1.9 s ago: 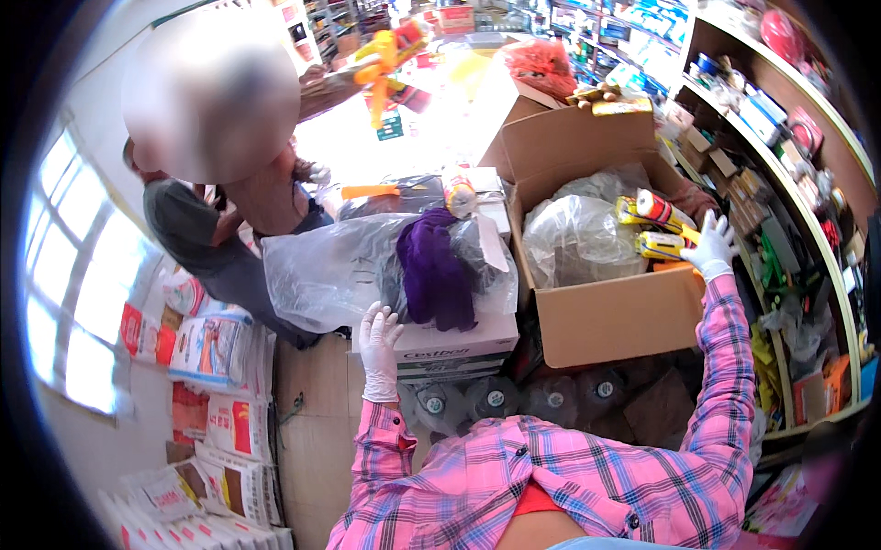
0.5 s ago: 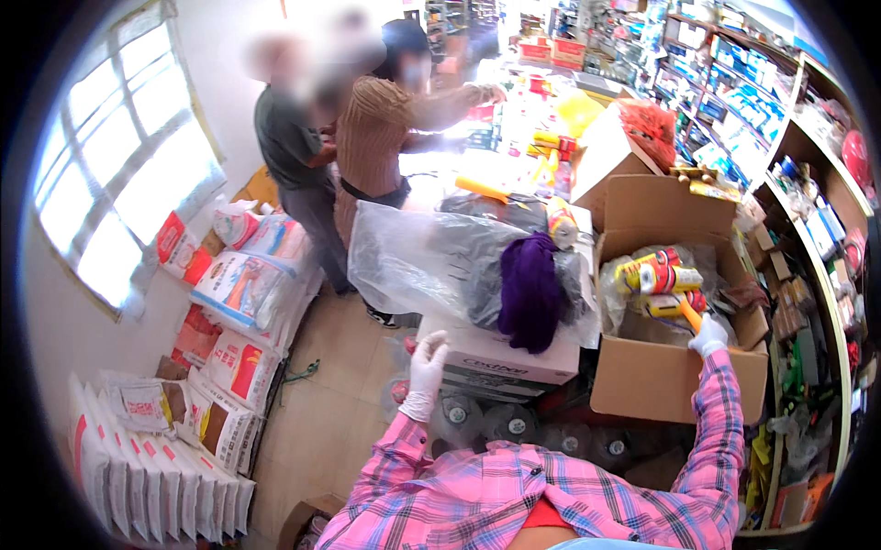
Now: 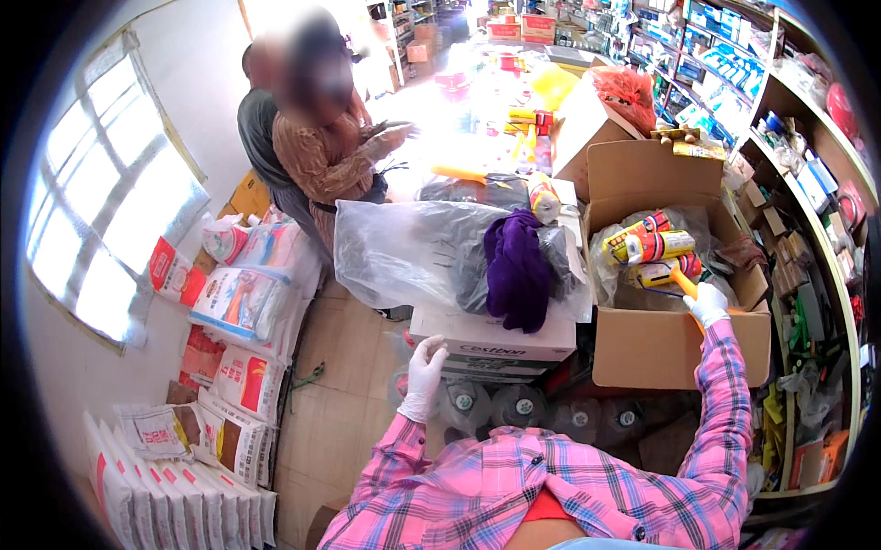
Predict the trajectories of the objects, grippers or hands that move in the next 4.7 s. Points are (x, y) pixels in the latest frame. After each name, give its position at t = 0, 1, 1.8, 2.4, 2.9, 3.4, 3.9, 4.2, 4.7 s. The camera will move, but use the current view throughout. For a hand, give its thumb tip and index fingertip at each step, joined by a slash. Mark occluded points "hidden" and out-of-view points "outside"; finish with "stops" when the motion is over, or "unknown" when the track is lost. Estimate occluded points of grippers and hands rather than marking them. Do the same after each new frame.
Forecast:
paint roller with orange handle and yellow-red wrapper: (679, 276) (695, 230) (593, 244) (581, 258) (578, 289) (518, 264) (458, 247) (463, 242) (466, 258)
left hand: (443, 350)/(441, 338) (451, 353)/(449, 340) (399, 375)/(398, 362) (404, 378)/(402, 364) (420, 398)/(417, 383) (383, 364)/(385, 348) (337, 317)/(342, 303) (341, 325)/(345, 313) (342, 237)/(340, 217)
right hand: (687, 300)/(699, 293) (677, 260)/(676, 259) (585, 291)/(577, 283) (573, 309)/(568, 299) (575, 331)/(569, 322) (511, 307)/(511, 299) (448, 287)/(451, 283) (454, 279)/(457, 278) (452, 292)/(461, 292)

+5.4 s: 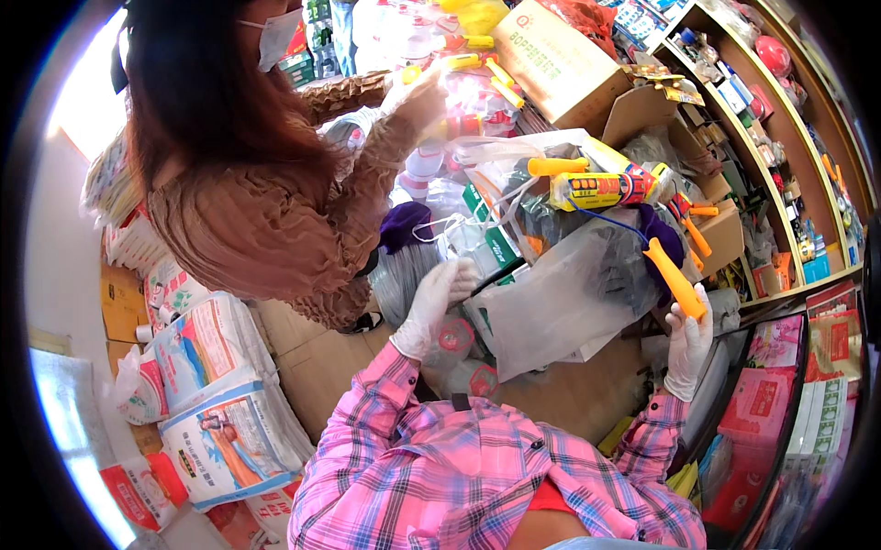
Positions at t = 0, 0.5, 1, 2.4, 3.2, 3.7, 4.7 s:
paint roller with orange handle and yellow-red wrapper: (657, 253) (634, 262) (626, 267) (613, 263) (659, 252) (598, 177) (567, 207)
white plastic string: (475, 217) (503, 194) (497, 202) (491, 229) (481, 228) (496, 240) (503, 253)
left hand: (453, 263)/(471, 265) (461, 163)/(472, 162) (450, 174)/(453, 159) (482, 263)/(484, 268) (436, 278)/(449, 283) (454, 313)/(463, 297) (461, 332)/(469, 317)
right hand: (692, 315)/(698, 287) (653, 312)/(654, 300) (630, 321)/(628, 316) (608, 316)/(606, 315) (641, 304)/(638, 292) (594, 235)/(584, 230) (564, 236)/(556, 235)

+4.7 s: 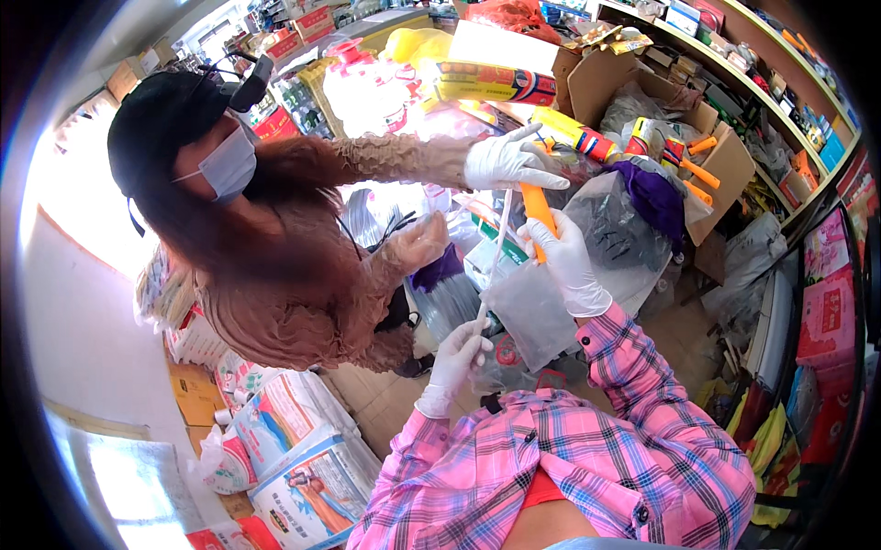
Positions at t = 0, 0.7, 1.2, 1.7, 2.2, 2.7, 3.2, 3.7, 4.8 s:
paint roller with orange handle and yellow-red wrapper: (533, 197) (397, 135) stops
paint roller with orange handle and yellow-red wrapper: (688, 166) (688, 166) (688, 166) (688, 166) (688, 166) (688, 166) (688, 166) (690, 177) (649, 319)
white plastic string: (496, 257) (501, 234) (594, 279) (570, 273) (626, 227) (635, 229) (649, 276) (662, 302) (675, 217)
left hand: (480, 337)/(486, 323) (478, 331)/(485, 307) (505, 357)/(517, 329) (553, 356)/(563, 348) (579, 338)/(590, 325) (662, 272)/(658, 264) (689, 176)/(683, 171) (681, 173)/(689, 170) (644, 278)/(610, 243)
right hand: (530, 223)/(526, 225) (494, 303)/(479, 281) (601, 243)/(594, 235) (583, 382)/(568, 326) (612, 345)/(624, 282) (671, 291)/(658, 299) (688, 278)/(684, 279) (680, 295)/(672, 297) (691, 220)/(678, 217)

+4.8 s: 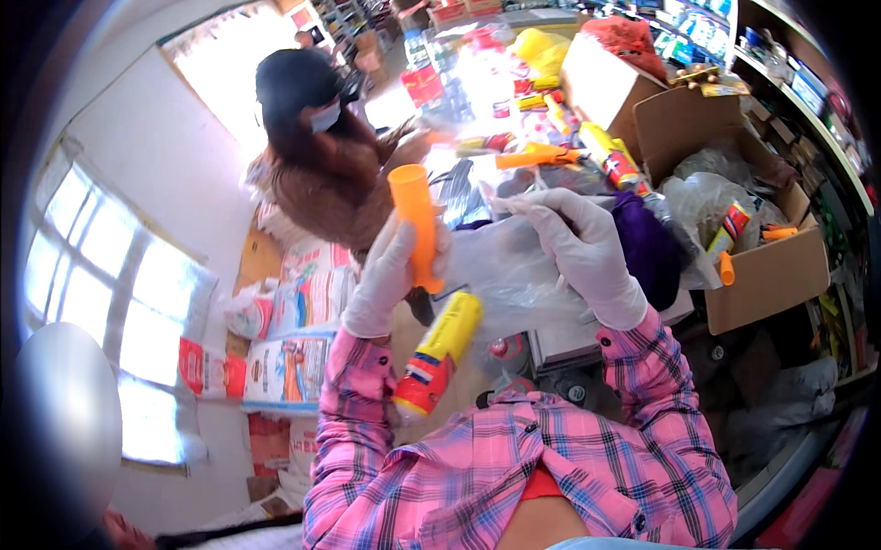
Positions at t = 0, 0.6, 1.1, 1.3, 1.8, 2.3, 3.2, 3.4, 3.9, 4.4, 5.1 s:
paint roller with orange handle and yellow-red wrapper: (427, 272) (433, 326) (450, 313) (454, 312) (460, 306) (456, 315) (461, 316) (465, 315) (479, 317) (474, 318) (483, 316)
white plastic string: (507, 203) (524, 230) (533, 231) (532, 223) (527, 223) (541, 231) (532, 231) stops
left hand: (404, 223)/(440, 208) (398, 278)/(442, 265) (428, 279)/(455, 253) (437, 277)/(459, 253) (443, 276)/(460, 251) (467, 285)/(459, 271) (482, 304)/(473, 283) (487, 301)/(477, 281) (501, 307)/(492, 289) (501, 314)/(490, 294) (507, 313)/(498, 290)
right hand: (536, 216)/(521, 208) (470, 274)/(467, 258) (464, 274)/(463, 257) (469, 272)/(468, 258) (475, 283)/(466, 255) (478, 291)/(473, 277) (476, 296)/(477, 288) (481, 299)/(483, 292) (496, 304)/(494, 287) (493, 315)/(494, 294) (502, 307)/(504, 289)

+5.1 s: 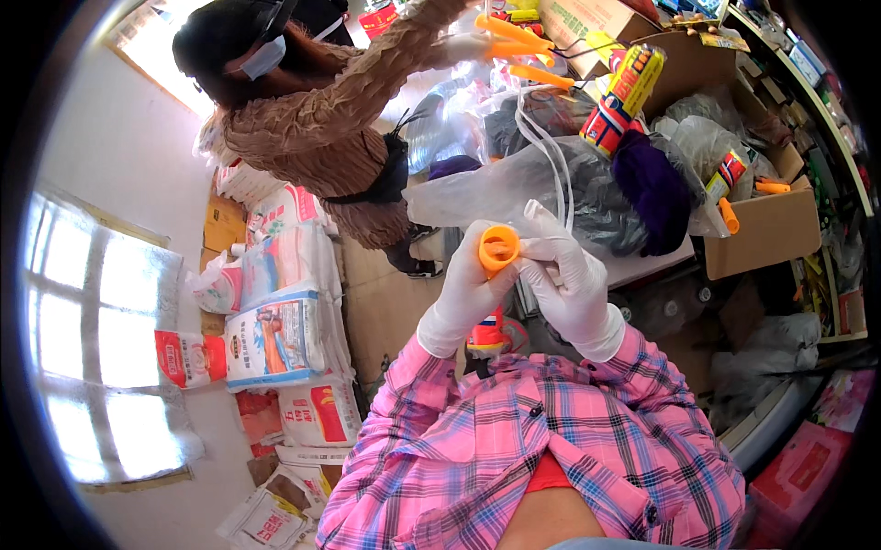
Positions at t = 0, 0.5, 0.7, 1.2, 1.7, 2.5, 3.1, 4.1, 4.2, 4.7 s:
paint roller with orange handle and yellow-red wrapper: (494, 268) (528, 235) (534, 229) (514, 228) (512, 236) (522, 235) (527, 216) (493, 250) (489, 250) (513, 239)
white plastic string: (557, 165) (549, 161) (549, 159) (547, 157) (546, 161) (543, 160) (536, 158) (544, 158) (546, 161) (552, 164)
left hand: (520, 263)/(510, 237) (532, 246)/(526, 219) (530, 238)/(527, 214) (522, 234)/(517, 210) (523, 246)/(519, 219) (524, 244)/(520, 216) (521, 226)/(518, 201) (506, 256)/(501, 212) (502, 257)/(498, 213) (515, 254)/(515, 210)
right hand: (523, 259)/(529, 238) (546, 258)/(545, 229) (542, 246)/(545, 220) (561, 229)/(554, 208) (550, 242)/(543, 208) (557, 247)/(543, 227) (545, 242)/(540, 211) (519, 243)/(515, 201) (512, 253)/(506, 211) (522, 266)/(521, 227)

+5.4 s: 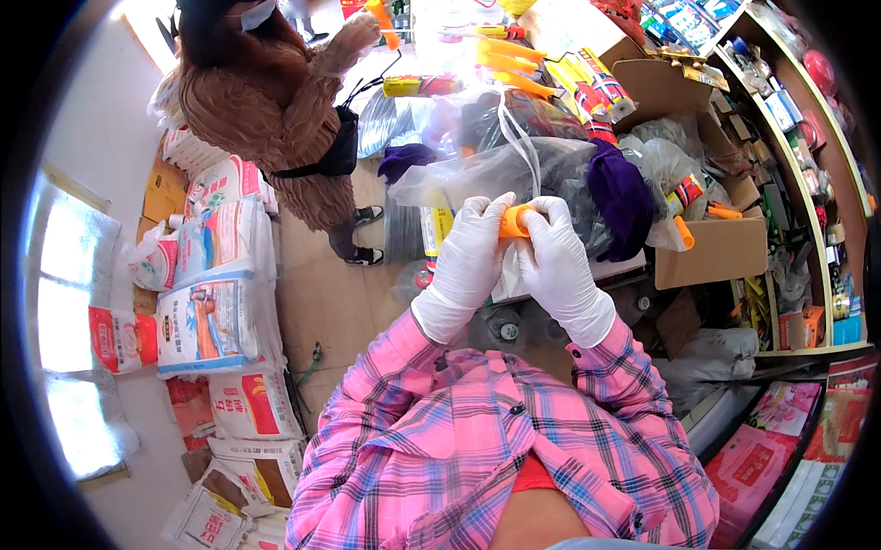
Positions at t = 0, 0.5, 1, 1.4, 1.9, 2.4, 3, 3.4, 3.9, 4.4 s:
paint roller with orange handle and yellow-red wrapper: (508, 224) (514, 224) (518, 233) (525, 239) (528, 236) (514, 236) (525, 231) (518, 229) (499, 238) (502, 238)
left hand: (505, 239)/(510, 196) (508, 237)/(512, 199) (508, 242)/(515, 207) (510, 249)/(521, 213) (510, 246)/(523, 212) (516, 247)/(514, 216) (517, 243)/(517, 229) (504, 236)/(508, 225) (482, 224)/(485, 218) (493, 236)/(493, 207)
right hand: (522, 241)/(523, 215) (528, 245)/(526, 220) (540, 249)/(535, 238) (543, 249)/(542, 246) (542, 240)/(543, 236) (536, 238)/(533, 232) (529, 245)/(527, 233) (521, 240)/(526, 225) (513, 228)/(541, 177) (509, 233)/(542, 176)

